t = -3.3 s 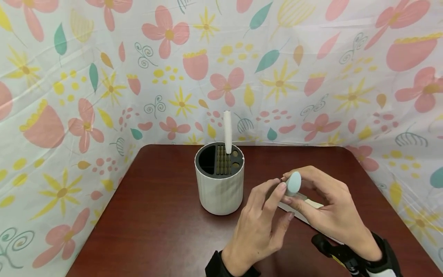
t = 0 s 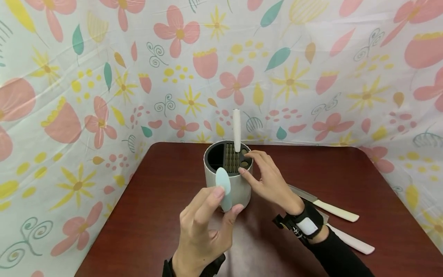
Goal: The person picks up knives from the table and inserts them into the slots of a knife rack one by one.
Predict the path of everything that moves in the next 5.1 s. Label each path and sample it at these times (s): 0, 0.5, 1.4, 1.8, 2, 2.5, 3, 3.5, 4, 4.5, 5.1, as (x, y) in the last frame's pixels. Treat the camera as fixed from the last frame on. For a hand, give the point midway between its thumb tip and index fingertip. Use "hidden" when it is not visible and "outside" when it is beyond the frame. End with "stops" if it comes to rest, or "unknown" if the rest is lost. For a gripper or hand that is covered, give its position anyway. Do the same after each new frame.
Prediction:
knife with light blue handle: (226, 199) (212, 190) (207, 164) (210, 148) (213, 141) (216, 132) (221, 130) (222, 129) (223, 129) (224, 132) (224, 135)
left hand: (237, 201) (224, 191) (214, 170) (219, 150) (221, 142) (224, 131) (228, 127) (231, 126) (231, 126) (231, 127) (232, 130)

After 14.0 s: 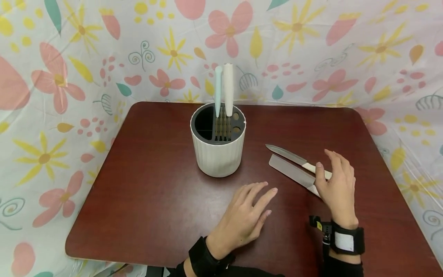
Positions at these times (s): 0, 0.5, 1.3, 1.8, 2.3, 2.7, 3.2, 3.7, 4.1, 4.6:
knife with cream handle: (306, 164) (306, 164) (307, 166) (307, 165) (309, 162) (310, 157) (309, 152) (314, 152) (309, 154) (294, 160)
left hand: (280, 199) (289, 211) (295, 220) (293, 219) (293, 214) (292, 208) (289, 201) (286, 191) (292, 189) (297, 183)
right hand: (329, 158) (334, 164) (332, 175) (331, 178) (336, 173) (338, 165) (338, 154) (337, 151) (329, 152) (309, 159)

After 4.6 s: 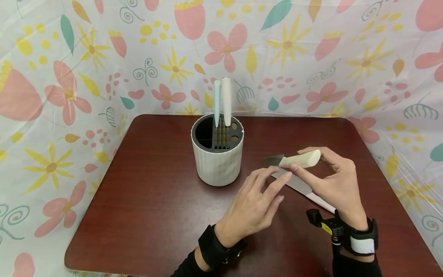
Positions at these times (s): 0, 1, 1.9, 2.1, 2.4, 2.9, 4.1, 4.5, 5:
knife with cream handle: (287, 162) (276, 173) (269, 186) (266, 189) (260, 194) (257, 203) (235, 184) (228, 177) (221, 164)
left hand: (293, 185) (290, 187) (279, 198) (276, 200) (273, 204) (263, 210) (244, 191) (238, 184) (229, 170)
right hand: (304, 163) (287, 175) (276, 189) (272, 191) (265, 197) (260, 206) (252, 144) (246, 138) (244, 136)

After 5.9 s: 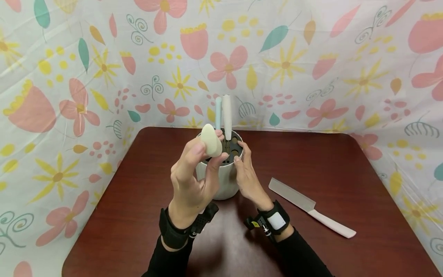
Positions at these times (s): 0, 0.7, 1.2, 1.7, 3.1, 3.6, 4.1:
knife with cream handle: (215, 147) (222, 137) (225, 136) (227, 135) stops
left hand: (224, 149) (230, 136) (232, 136) (235, 134) stops

